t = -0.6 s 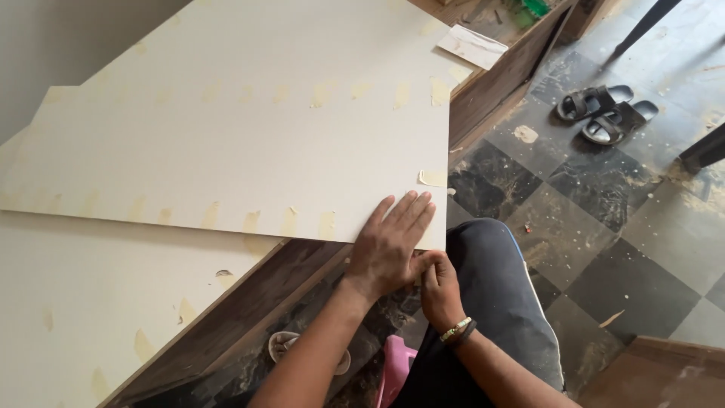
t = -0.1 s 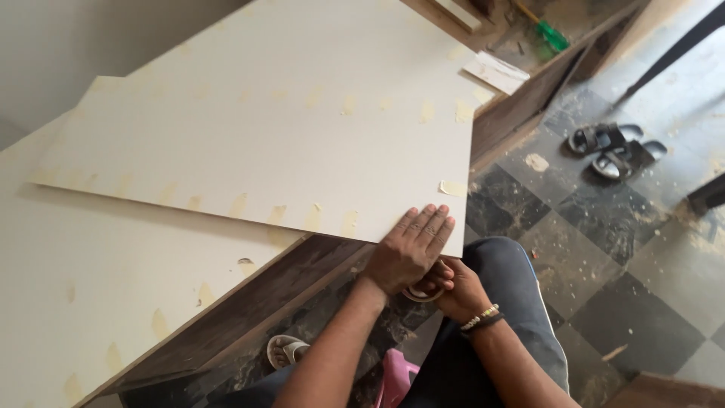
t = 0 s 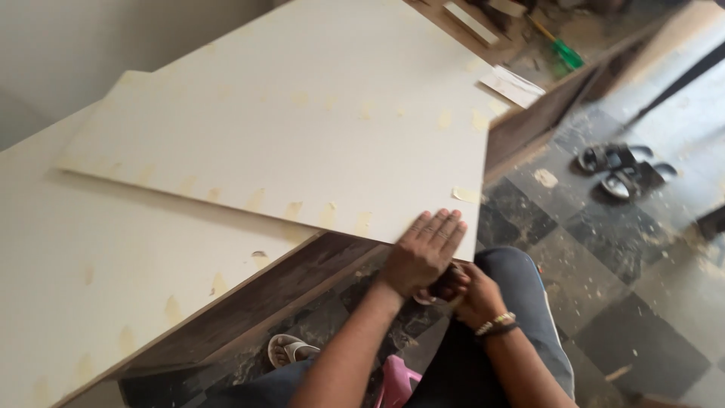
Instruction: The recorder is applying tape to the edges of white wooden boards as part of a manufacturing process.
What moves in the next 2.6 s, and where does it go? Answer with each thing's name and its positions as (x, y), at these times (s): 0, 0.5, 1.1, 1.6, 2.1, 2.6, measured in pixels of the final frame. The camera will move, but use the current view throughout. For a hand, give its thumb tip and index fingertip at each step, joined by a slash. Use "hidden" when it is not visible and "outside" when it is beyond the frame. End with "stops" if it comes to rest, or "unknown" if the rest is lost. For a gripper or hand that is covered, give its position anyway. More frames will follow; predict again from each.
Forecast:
narrow white board: (285, 156) (278, 194) (255, 192) (240, 206) stops
roll of masking tape: (436, 290) (403, 302) (356, 318) (338, 354) (330, 371) (317, 370)
left hand: (453, 243)/(462, 221) (427, 305)/(435, 293) (286, 332)/(293, 311) (341, 365)/(322, 357) (327, 361)/(318, 362) (293, 317)/(273, 314)
right hand: (464, 257)/(464, 272) (454, 222)/(448, 227) (355, 271)/(349, 285) (358, 357)/(337, 319) (347, 387)/(320, 327) (319, 349)/(304, 332)

